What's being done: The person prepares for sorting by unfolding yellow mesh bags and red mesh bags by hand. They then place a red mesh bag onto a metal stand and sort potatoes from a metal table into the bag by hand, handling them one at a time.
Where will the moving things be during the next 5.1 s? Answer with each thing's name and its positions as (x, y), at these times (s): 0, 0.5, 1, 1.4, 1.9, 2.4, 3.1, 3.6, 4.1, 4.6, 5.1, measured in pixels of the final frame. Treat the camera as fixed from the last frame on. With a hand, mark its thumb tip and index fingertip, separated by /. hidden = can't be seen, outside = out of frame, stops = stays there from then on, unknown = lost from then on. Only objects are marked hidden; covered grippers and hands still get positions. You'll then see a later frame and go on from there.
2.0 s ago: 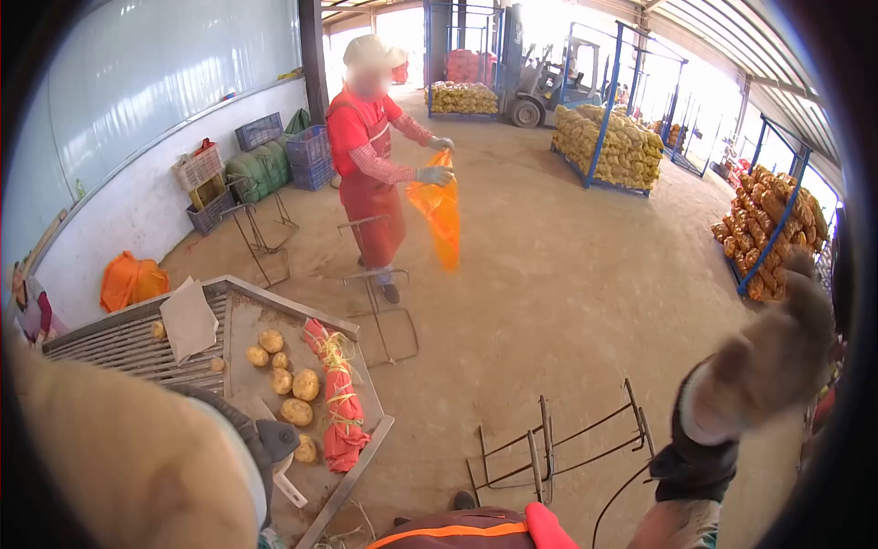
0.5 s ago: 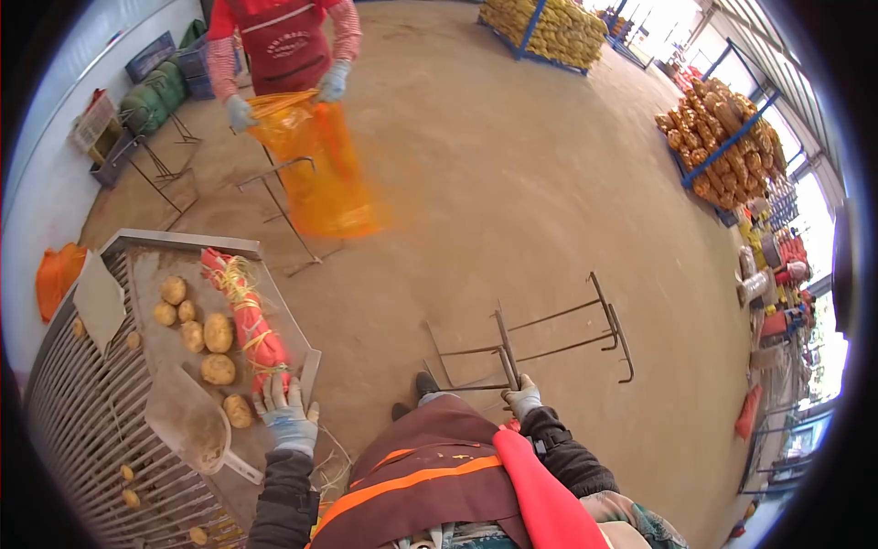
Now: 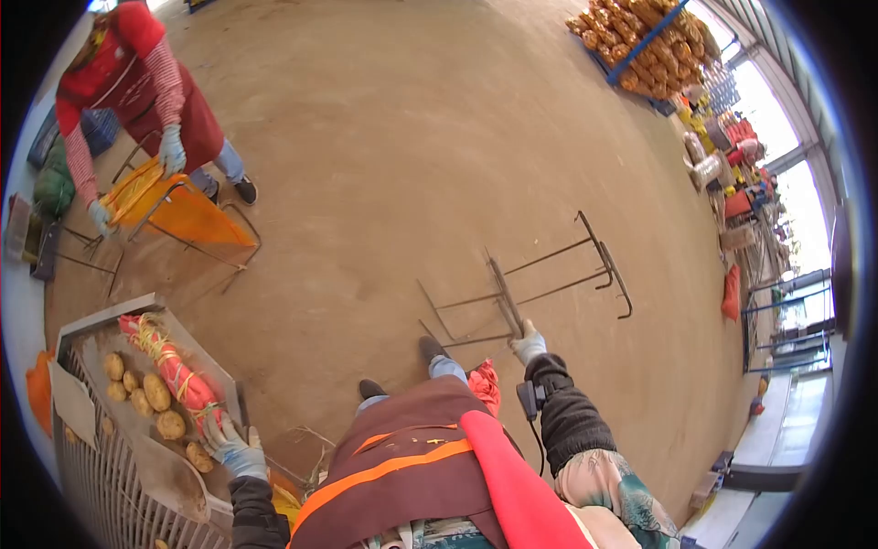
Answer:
metal bag stand: (519, 281) (519, 281) (509, 274) (515, 268) (512, 264) (511, 253) (514, 238) (518, 227) (524, 247) (523, 245) (539, 239)
metal bag stand: (525, 313) (560, 292) (566, 291) (559, 302) (560, 300) (563, 307) (579, 298) (606, 317) (626, 296) stops
left hand: (250, 433)/(223, 414) (486, 317)/(461, 293) (512, 274)/(501, 277) (521, 225)/(519, 228) (526, 205)/(520, 210) (518, 187)/(516, 195) (518, 161)/(518, 168) (514, 153)/(515, 163) (533, 204)/(533, 212) (543, 199)/(538, 206) (556, 234)/(536, 231)
right hand: (512, 339)/(520, 326) (531, 308)/(533, 294) (624, 266)/(638, 259) (617, 291)/(619, 299) (613, 290)/(614, 298) (628, 304)/(628, 315) (553, 305)/(551, 309) (613, 353)/(615, 360) (639, 273)/(646, 267) (608, 220)/(605, 222) (608, 202)/(617, 187)

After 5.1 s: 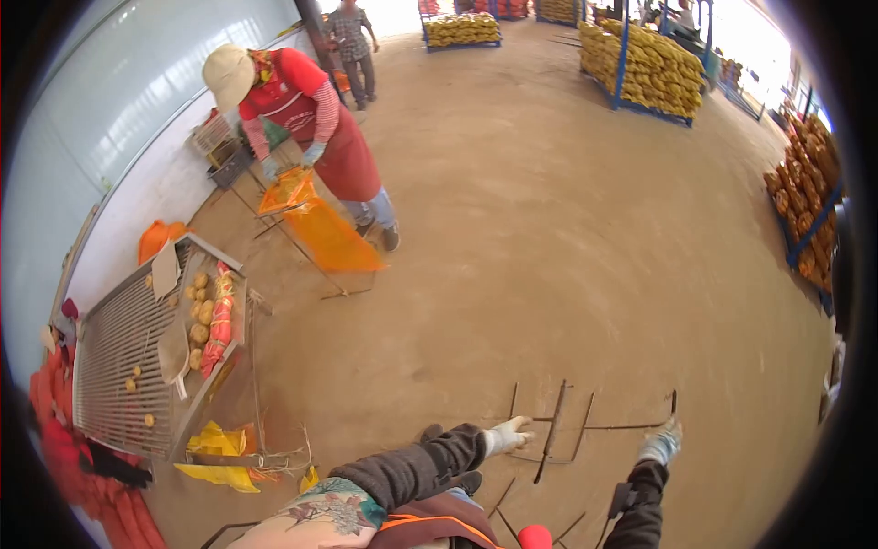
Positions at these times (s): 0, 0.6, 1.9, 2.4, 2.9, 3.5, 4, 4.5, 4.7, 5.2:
metal bag stand: (590, 428) (575, 431) hidden hidden hidden hidden hidden (514, 476) stops
left hand: (536, 435)/(530, 420) (329, 438)/(332, 436) (199, 410)/(185, 397) (239, 520)/(231, 521) outside outside outside outside outside outside
right hand: (652, 432)/(677, 418) (547, 411)/(562, 401) (200, 339)/(198, 323) (196, 428)/(178, 424) (182, 451)/(164, 448) (180, 457)/(168, 445) (181, 455)/(171, 444) (177, 467)/(174, 465) (190, 534)/(190, 534) outside

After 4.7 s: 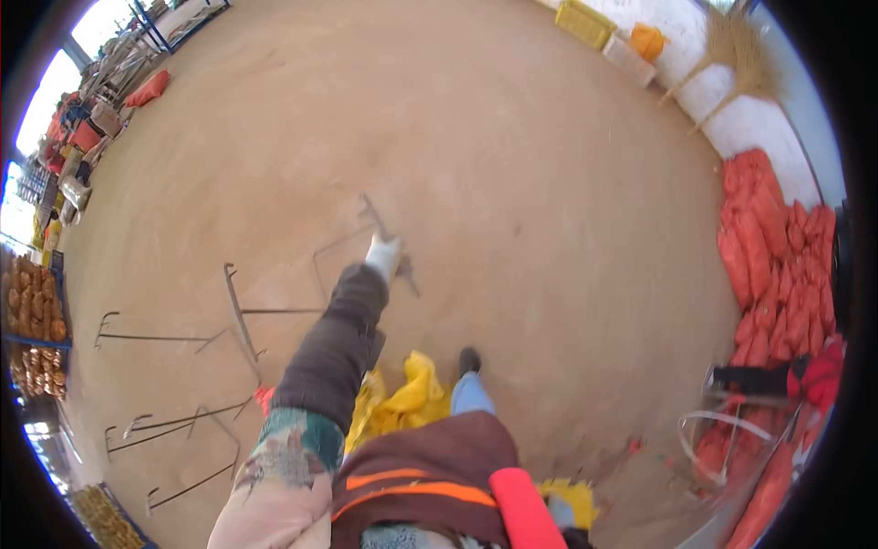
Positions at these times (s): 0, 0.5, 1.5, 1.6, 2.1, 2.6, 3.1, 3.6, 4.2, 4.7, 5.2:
yellow mesh bag bundle tied with red string: (416, 391) (416, 391) (416, 391) (416, 391) (370, 423) (298, 435) (299, 447) (302, 454) (350, 499) outside outside
yellow mesh bag stack with green drawstrings: (368, 405) (368, 405) (368, 405) (368, 405) (313, 408) outside stops
left hand: (399, 238)/(393, 233) (373, 277)/(370, 270) (320, 457)/(293, 442) (324, 458)/(298, 442) (319, 446)/(320, 443) (316, 472)/(299, 470) (305, 480)/(316, 458) (328, 446)/(315, 439) (384, 488)/(353, 488) outside outside
right hand: (538, 505)/(548, 495) (390, 233)/(391, 240) (381, 402)/(388, 388) (381, 411)/(383, 396) (363, 427)/(371, 412) (313, 429)/(317, 422) (306, 432)/(312, 426) (357, 399)/(369, 379) (352, 481)/(344, 471) outside outside

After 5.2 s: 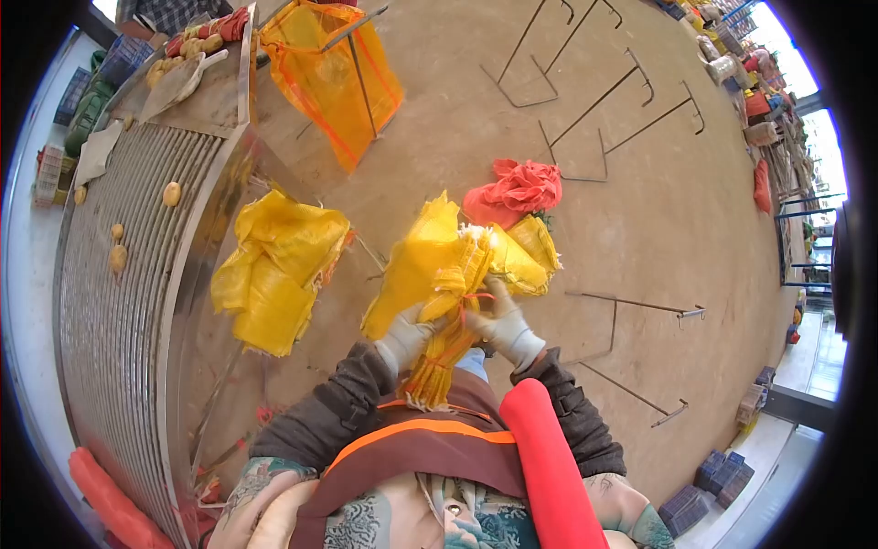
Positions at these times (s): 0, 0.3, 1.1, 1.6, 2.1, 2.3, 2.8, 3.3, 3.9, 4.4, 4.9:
yellow mesh bag bundle tied with red string: (436, 295) (442, 297) (452, 294) (432, 293) (430, 307) (447, 310) (476, 338) (484, 341) (477, 368) (460, 352) (341, 310)
left hand: (447, 318)/(448, 302) (436, 308)/(432, 294) (433, 318)/(427, 296) (429, 303)/(418, 278) (423, 341)/(444, 318) (419, 365)/(447, 343) (449, 400)/(463, 398) (469, 409)/(478, 402) (442, 422)/(455, 420) (401, 472)/(397, 469) (340, 335)/(349, 313)
right hand: (463, 315)/(481, 276) (451, 320)/(455, 301) (473, 322)/(479, 302) (445, 342)/(448, 336) (466, 335)/(465, 334) (477, 346)/(480, 346) (496, 415)/(501, 410) (497, 419)/(498, 413) (536, 490)/(548, 481) (524, 495)/(536, 486) (405, 330)/(405, 270)

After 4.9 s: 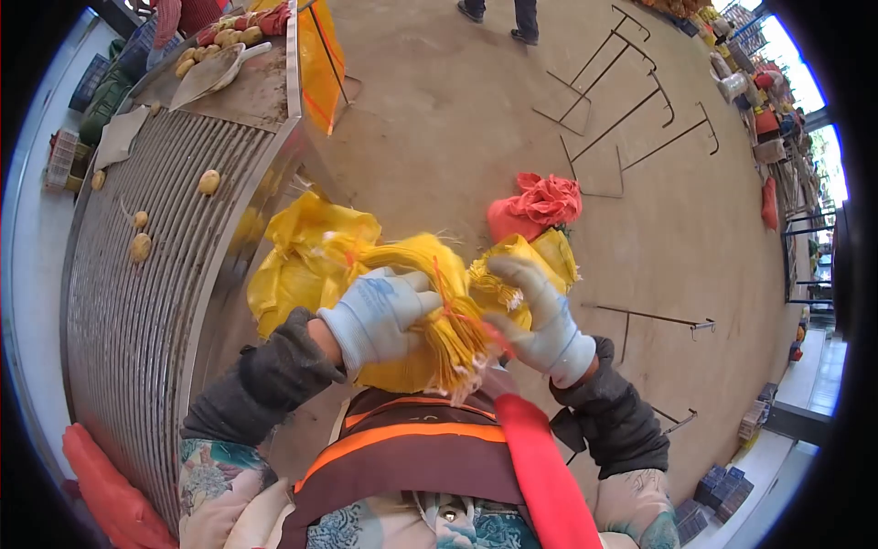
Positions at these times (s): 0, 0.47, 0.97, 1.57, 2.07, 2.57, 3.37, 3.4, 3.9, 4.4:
yellow mesh bag bundle tied with red string: (418, 309) (405, 297) (384, 348) (234, 331) (145, 344) (145, 341) (140, 352) (142, 352) (138, 369) (108, 378)
left hand: (418, 333)/(430, 311) (399, 324)/(405, 301) (367, 366)/(373, 337) (230, 371)/(226, 352) (140, 378)/(134, 361) (150, 361)/(147, 350) (142, 377)/(135, 342) (144, 376)/(137, 341) (142, 386)/(155, 374) (119, 403)/(121, 407)
right hand: (487, 328)/(497, 271) (441, 320)/(462, 268) (425, 343)/(421, 287) (285, 318)/(269, 288) (187, 333)/(176, 312) (112, 307)/(143, 337) (105, 321)/(112, 321) (104, 316)/(112, 316) (129, 367)/(127, 352) (101, 362)/(103, 354)

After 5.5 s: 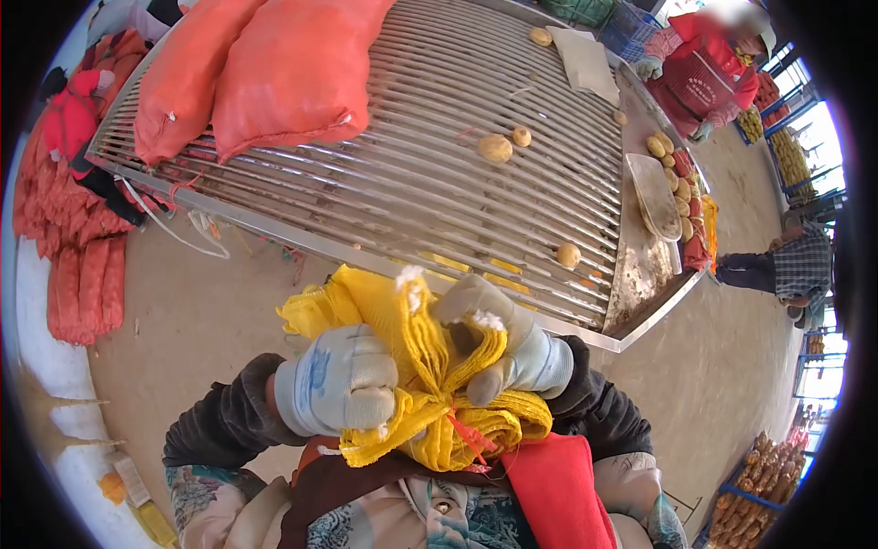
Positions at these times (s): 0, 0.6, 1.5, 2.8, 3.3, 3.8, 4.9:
yellow mesh bag bundle tied with red string: (428, 373) (422, 379) (414, 380) (420, 354) (469, 367) (507, 308) (523, 357)
left hand: (382, 424)/(380, 408) (388, 393)/(368, 395) (399, 424)/(395, 382) (296, 384)/(295, 353) (308, 427)/(309, 385) (391, 241)/(414, 182) (405, 477)/(421, 456)
right hand: (475, 404)/(445, 322) (469, 402)/(456, 364) (466, 411)/(412, 321) (618, 274)/(607, 271) (597, 247)/(588, 201) (532, 387)/(532, 361) (590, 470)/(581, 454)

